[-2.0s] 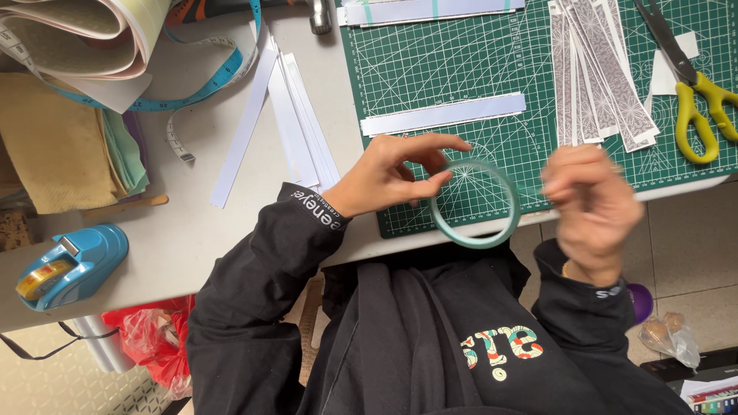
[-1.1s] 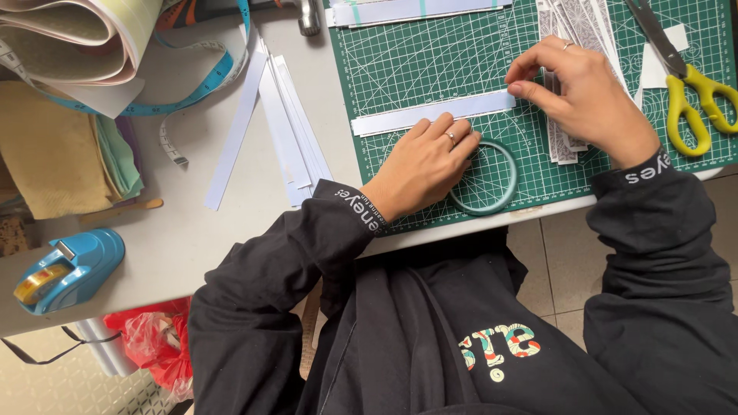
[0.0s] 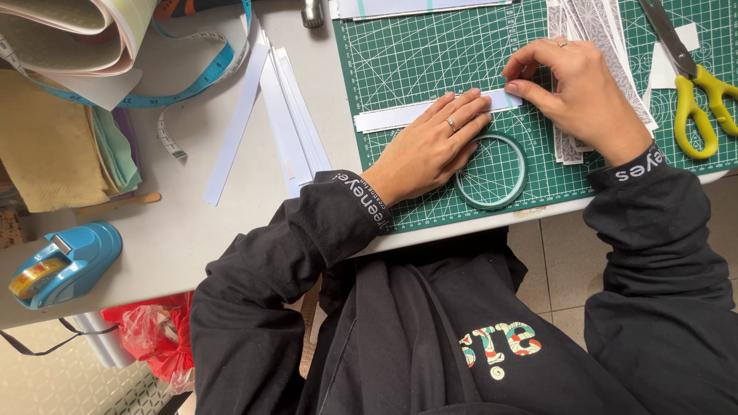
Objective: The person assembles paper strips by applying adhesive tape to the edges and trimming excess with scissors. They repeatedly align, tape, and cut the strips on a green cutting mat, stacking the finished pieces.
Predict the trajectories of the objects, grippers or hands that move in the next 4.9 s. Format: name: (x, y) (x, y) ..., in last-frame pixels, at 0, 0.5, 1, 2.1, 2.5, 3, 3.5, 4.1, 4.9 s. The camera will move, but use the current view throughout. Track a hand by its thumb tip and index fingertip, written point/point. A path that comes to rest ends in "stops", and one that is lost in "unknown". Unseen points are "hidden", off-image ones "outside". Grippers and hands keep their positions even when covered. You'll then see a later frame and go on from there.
left hand: (473, 148)/(487, 112) (473, 149)/(488, 113) (473, 159)/(487, 132) stops
right hand: (506, 85)/(515, 72) (513, 84)/(515, 70) (508, 80)/(511, 63) (514, 81)/(538, 46) (515, 99)/(526, 74) (521, 82)/(521, 85) (521, 87)/(522, 80) (519, 105)/(523, 92) (625, 103)/(639, 81)

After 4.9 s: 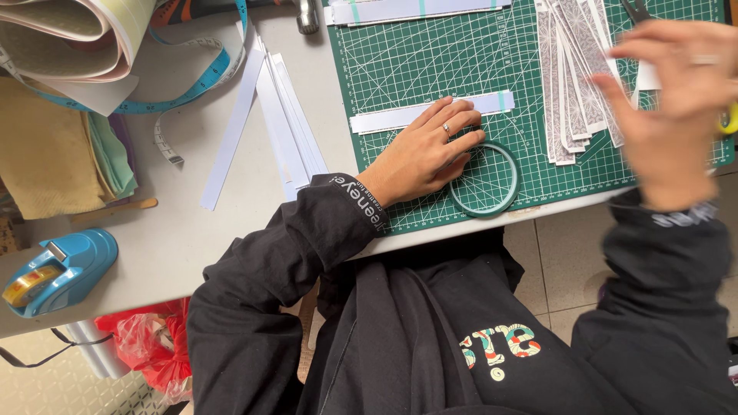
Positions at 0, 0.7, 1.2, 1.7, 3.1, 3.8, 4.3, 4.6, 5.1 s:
green tape roll: (482, 180) (482, 180) (482, 180) (482, 180) (482, 180) (481, 172) (482, 174) (479, 193) (459, 173)
lavender paper strip bundle: (431, 112) (432, 112) (431, 113) (432, 113) (449, 103) stops
yellow-handled scissors: (666, 67) (712, 67) (623, 140) (611, 124) (701, 71) (681, 78) stops
left hand: (467, 162)/(483, 134) (451, 122)/(456, 92) (452, 122)/(455, 93) (451, 122)/(455, 94) (470, 127)/(471, 94) (461, 167)/(472, 144) (465, 170)/(477, 148) (458, 174)/(474, 147) (424, 175)/(424, 142)
right hand: (615, 105)/(628, 83) (692, 122)/(708, 108) (664, 161)/(653, 139) (649, 141)/(646, 119) (675, 115)/(682, 112) (504, 180)/(504, 142) (510, 169)/(517, 154) (514, 169)/(521, 162) (525, 71)/(526, 70)

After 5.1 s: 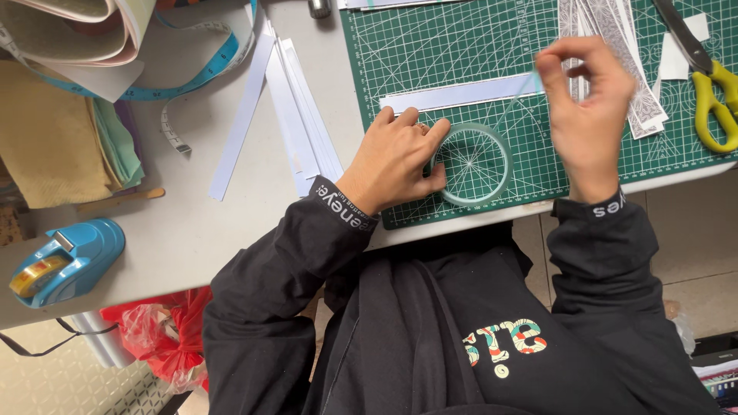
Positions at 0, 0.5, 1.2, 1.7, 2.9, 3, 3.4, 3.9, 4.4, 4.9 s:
green tape roll: (470, 165) (452, 166) stops
yellow-handled scissors: (705, 68) (705, 68) (705, 68) (705, 68) (705, 68) (705, 68) (705, 68) (705, 68) (718, 67) (595, 125)
left hand: (433, 166)/(433, 133) (430, 159)/(425, 144) (427, 163)/(423, 147) (439, 125)/(424, 107) (422, 123)/(436, 100) (424, 121)/(437, 99) (424, 120)/(436, 100) (423, 116)/(432, 78) (418, 110)/(431, 77) (423, 100)/(434, 81)
right hand: (540, 59)/(541, 59) (479, 72)/(482, 72) (471, 79)/(474, 77) (482, 63)/(485, 52) (481, 105)/(479, 106) (484, 102)/(483, 106) (487, 84)/(484, 91) (675, 92)/(681, 69) (705, 111)/(699, 103) (646, 149)/(645, 123)

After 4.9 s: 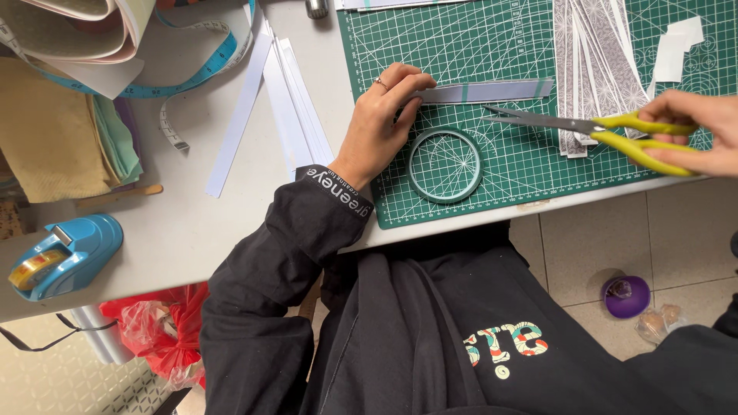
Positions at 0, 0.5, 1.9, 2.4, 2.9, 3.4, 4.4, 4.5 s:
lavender paper strip bundle: (466, 92) (466, 93) (472, 76) (473, 77) (473, 77) (473, 77) (483, 84) (484, 85)
yellow-handled scissors: (593, 127) (565, 120) (716, 94) (682, 80) stops
left hand: (421, 101)/(432, 82) (423, 101)/(434, 82) (430, 92)/(432, 73) (435, 146)/(436, 134) (446, 148)/(449, 137) (418, 158)/(418, 137) (405, 111)/(403, 100) (408, 115)/(402, 102)
right hand: (645, 152)/(644, 126) (618, 143)/(621, 115) (684, 119)/(688, 108) (637, 127)/(645, 106) (477, 142)/(468, 132) (473, 96)/(481, 95) (420, 84)/(430, 72) (420, 84)/(432, 73)

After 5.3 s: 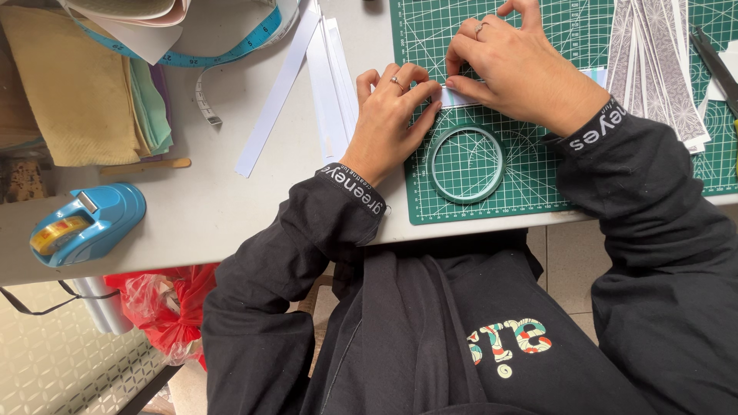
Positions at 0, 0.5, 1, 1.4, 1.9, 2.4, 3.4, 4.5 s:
yellow-handled scissors: (732, 97) (732, 97) (732, 97) (732, 97) (732, 97) (732, 97) hidden (580, 155)
right hand: (448, 85)/(460, 69) (449, 86)/(462, 72) (466, 68)/(465, 68) (462, 105)/(459, 99) (456, 108)/(461, 101) (455, 97)/(467, 94) unknown

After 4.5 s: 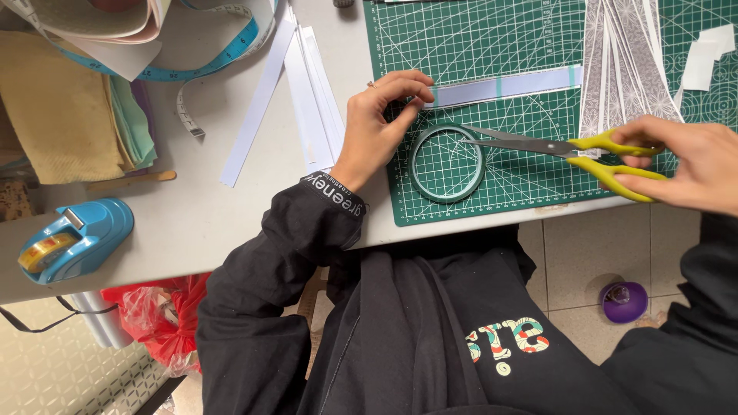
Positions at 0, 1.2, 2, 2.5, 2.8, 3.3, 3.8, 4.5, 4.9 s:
lavender paper strip bundle: (498, 86) (496, 82) (490, 74) (486, 70) (485, 71) (489, 69) (482, 71) (479, 87) (484, 92)
yellow-handled scissors: (568, 149) (536, 116) (606, 101) (695, 62) stops
left hand: (417, 104)/(429, 95) (415, 96)/(435, 79) (421, 98)/(426, 68) (420, 95)/(411, 44) (421, 95)/(411, 46) (426, 94)/(419, 48) (414, 82)/(417, 70) (418, 85)/(423, 78) (418, 91)/(425, 78)
right hand: (625, 180)/(622, 141) (586, 140)/(587, 106) (654, 136)/(658, 103) (697, 113)/(725, 99) (510, 113)/(508, 99) (439, 89)/(439, 81) (432, 88)/(437, 69) (438, 97)/(441, 94) (430, 108)/(437, 100)

